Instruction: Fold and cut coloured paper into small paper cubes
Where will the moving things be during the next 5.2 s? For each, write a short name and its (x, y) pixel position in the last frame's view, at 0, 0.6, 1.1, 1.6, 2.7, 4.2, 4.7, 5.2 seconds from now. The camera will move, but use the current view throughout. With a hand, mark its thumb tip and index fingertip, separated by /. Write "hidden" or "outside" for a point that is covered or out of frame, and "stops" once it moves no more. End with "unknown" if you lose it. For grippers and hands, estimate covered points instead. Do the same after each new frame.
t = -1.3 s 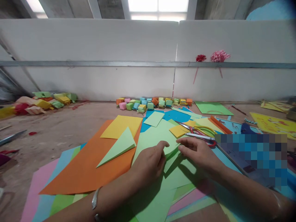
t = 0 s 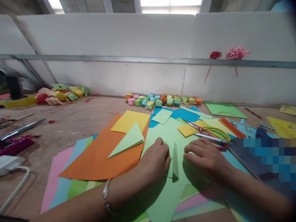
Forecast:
small light green folded paper: (173, 163) (176, 163) (175, 162) (176, 160) (175, 160) (176, 164) (178, 163) (179, 143)
left hand: (167, 157)/(167, 159) (168, 157)/(167, 161) (173, 174)/(164, 171) (162, 164)/(163, 173) (167, 160)/(165, 155) (165, 163)/(169, 163) (170, 163)/(166, 166) unknown
right hand: (191, 153)/(187, 158) (186, 160)/(189, 169) (183, 177)/(176, 165) (182, 162)/(182, 170) (184, 155)/(186, 160) (186, 154)/(186, 163) unknown

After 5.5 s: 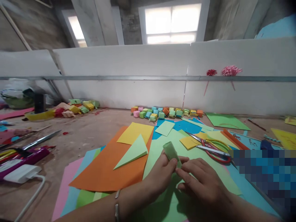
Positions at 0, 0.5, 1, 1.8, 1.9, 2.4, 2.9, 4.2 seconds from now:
small light green folded paper: (173, 155) (182, 161) (186, 166) (189, 166) (189, 167) (190, 160) (187, 158) (185, 151)
left hand: (182, 159)/(179, 156) (179, 168)/(181, 163) (185, 177)/(186, 171) (191, 166)/(190, 180) (192, 166)/(193, 181) (189, 177)/(179, 159) (186, 164)/(176, 162) (176, 152)/(174, 155)
right hand: (183, 179)/(177, 169) (196, 166)/(189, 162) (193, 162)/(191, 166) (195, 154)/(198, 162) (195, 153)/(199, 162) (196, 147)/(198, 155) (194, 148)/(196, 155) (195, 146)/(194, 152)

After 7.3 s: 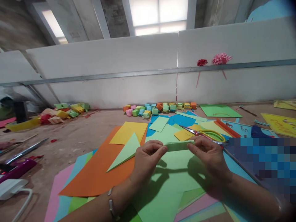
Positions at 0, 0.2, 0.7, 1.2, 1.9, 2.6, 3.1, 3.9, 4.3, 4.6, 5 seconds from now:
small light green folded paper: (178, 146) (178, 147) (178, 147) (178, 153) (179, 160) (179, 165) (178, 162) (175, 172) (161, 139) (173, 155) (178, 154)
left hand: (167, 147)/(164, 152) (168, 148)/(161, 145) (168, 149)/(166, 149) (172, 158)/(171, 156) (180, 164)/(180, 166) (185, 166)/(180, 178) (180, 158)/(175, 172) (177, 159)/(173, 168) (155, 132)/(150, 140) (168, 143)/(162, 152) (175, 154)/(174, 148)
right hand: (188, 144)/(195, 151) (188, 145)/(194, 151) (187, 144)/(193, 150) (187, 147)/(194, 153) (186, 155)/(182, 145) (180, 157)/(179, 162) (179, 156)/(181, 159) (174, 170)/(188, 177) (185, 149)/(187, 155) (178, 154)/(177, 148) (182, 154)/(186, 151)

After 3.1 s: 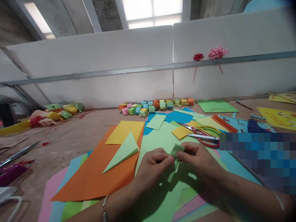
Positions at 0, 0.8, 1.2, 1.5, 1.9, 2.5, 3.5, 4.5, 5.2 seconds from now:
small light green folded paper: (175, 160) (172, 170) (158, 138) (170, 153) (175, 151) (175, 154) (180, 156) (177, 156) (176, 162)
left hand: (176, 156)/(172, 171) (174, 157)/(170, 166) (151, 131)/(146, 139) (164, 141)/(159, 150) (172, 152)/(170, 146) (169, 153)/(169, 158) unknown
right hand: (175, 154)/(178, 157) (172, 169)/(186, 174) (183, 146)/(185, 152) (175, 152)/(174, 146) (179, 151)/(183, 148) (183, 152)/(182, 158) (188, 154)/(185, 156) (205, 158)/(201, 164) (189, 159)/(189, 162)

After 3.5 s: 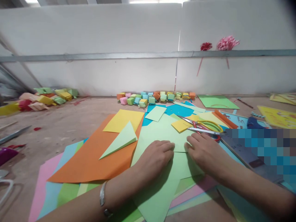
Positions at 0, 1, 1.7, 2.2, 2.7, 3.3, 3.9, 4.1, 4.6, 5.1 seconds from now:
small light green folded paper: (179, 148) (176, 148) (175, 154) (175, 153) (177, 159) (175, 163) (181, 163) (180, 161) (179, 160) (184, 161)
right hand: (188, 147)/(185, 149) (204, 151)/(200, 156) (187, 151)/(188, 154) (191, 148)/(186, 156) (188, 160)/(182, 163) (180, 152)/(182, 158) (198, 149)/(196, 156) (198, 154)/(192, 159) (197, 153)/(193, 160) (199, 163)/(199, 164)

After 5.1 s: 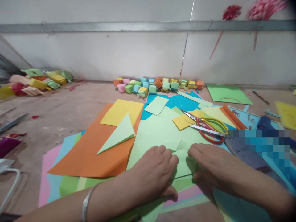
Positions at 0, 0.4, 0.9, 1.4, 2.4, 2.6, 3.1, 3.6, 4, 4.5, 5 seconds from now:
small light green folded paper: (182, 162) (180, 155) (178, 156) (175, 156) (176, 164) (172, 171) (172, 166) (175, 161) (184, 161) (177, 162) (169, 160)
left hand: (177, 199)/(167, 170) (163, 162)/(165, 166) (169, 161)/(165, 155) (153, 165)/(152, 158) (158, 146)/(164, 156) (157, 153)/(168, 159) (158, 165)/(172, 151) (168, 165)/(168, 152) (167, 165)/(167, 153) (167, 168)/(168, 149) (148, 180)/(161, 148)
right hand: (197, 164)/(197, 167) (194, 161)/(196, 164) (187, 158)/(193, 155) (197, 156)/(199, 156) (189, 148)/(181, 153) (185, 160)/(183, 167) (184, 162)/(184, 168) (180, 161)/(186, 159) (204, 154)/(212, 156) (187, 158)/(188, 157) (187, 157)/(187, 155)

